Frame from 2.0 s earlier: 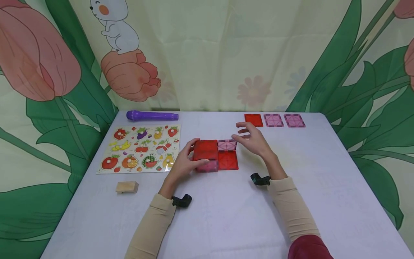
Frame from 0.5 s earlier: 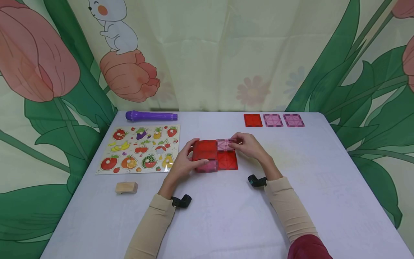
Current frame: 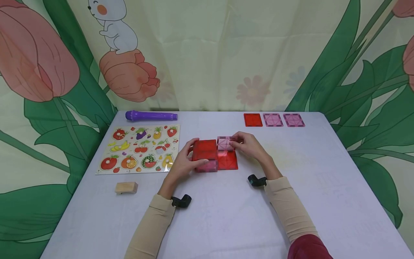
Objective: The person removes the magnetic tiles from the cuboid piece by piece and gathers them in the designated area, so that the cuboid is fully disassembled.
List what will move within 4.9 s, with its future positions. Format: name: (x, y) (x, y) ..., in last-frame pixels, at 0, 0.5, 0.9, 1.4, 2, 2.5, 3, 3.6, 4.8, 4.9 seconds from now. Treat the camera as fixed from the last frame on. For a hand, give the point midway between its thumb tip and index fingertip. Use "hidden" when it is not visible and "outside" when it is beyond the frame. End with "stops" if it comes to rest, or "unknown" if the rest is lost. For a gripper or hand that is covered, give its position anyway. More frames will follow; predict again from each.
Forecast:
pink square magnetic tile: (226, 143) (226, 142) (227, 139) (231, 139) (240, 135) (248, 134) (253, 136) stops
right hand: (233, 142) (234, 144) (235, 142) (239, 140) (247, 133) (258, 129) (262, 132) (264, 136) stops

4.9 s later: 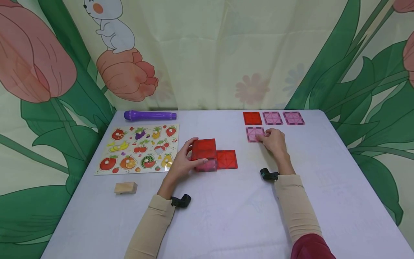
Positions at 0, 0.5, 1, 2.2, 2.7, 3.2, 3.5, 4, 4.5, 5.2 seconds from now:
right hand: (265, 134) (260, 130) (252, 131) (231, 146) (228, 155) stops

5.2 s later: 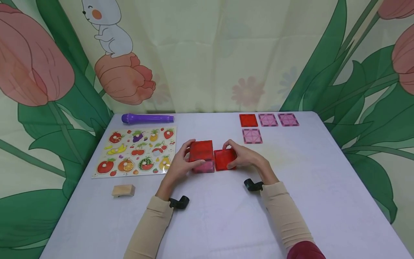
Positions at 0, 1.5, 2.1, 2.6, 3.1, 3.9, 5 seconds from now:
red square magnetic tile: (224, 159) (233, 142) (247, 132) (259, 128) (269, 126) (273, 133) (275, 135)
right hand: (227, 158) (242, 140) (255, 130) (265, 127) (277, 127) (283, 131) (281, 138)

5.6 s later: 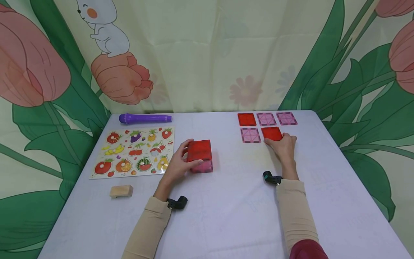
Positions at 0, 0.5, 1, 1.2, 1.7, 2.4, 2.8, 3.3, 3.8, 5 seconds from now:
right hand: (278, 137) (280, 134) (271, 127) (265, 126) (252, 126) (231, 131) (219, 137) (209, 145) stops

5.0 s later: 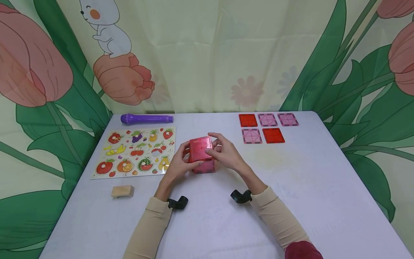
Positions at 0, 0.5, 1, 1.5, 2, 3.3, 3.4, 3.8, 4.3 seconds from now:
red square magnetic tile: (201, 148) (203, 145) (211, 137) (222, 131) (235, 125) (262, 119) (263, 119) (270, 117) (279, 122)
right hand: (209, 143) (213, 139) (219, 137) (229, 132) (242, 126) (271, 119) (273, 119) (278, 117) (288, 119)

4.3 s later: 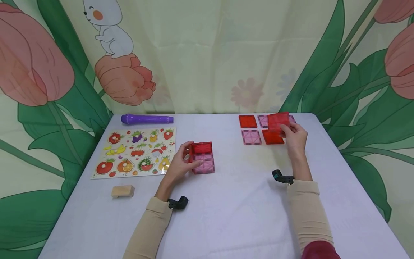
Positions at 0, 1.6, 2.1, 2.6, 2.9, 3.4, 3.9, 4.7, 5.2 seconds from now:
red square magnetic tile: (279, 123) (297, 135) (296, 136) (296, 136) (295, 136) (293, 136) (293, 136) (297, 134) (297, 134)
right hand: (288, 121) (309, 132) (309, 135) (304, 138) (304, 138) (302, 137) (304, 136) (293, 126) (280, 124)

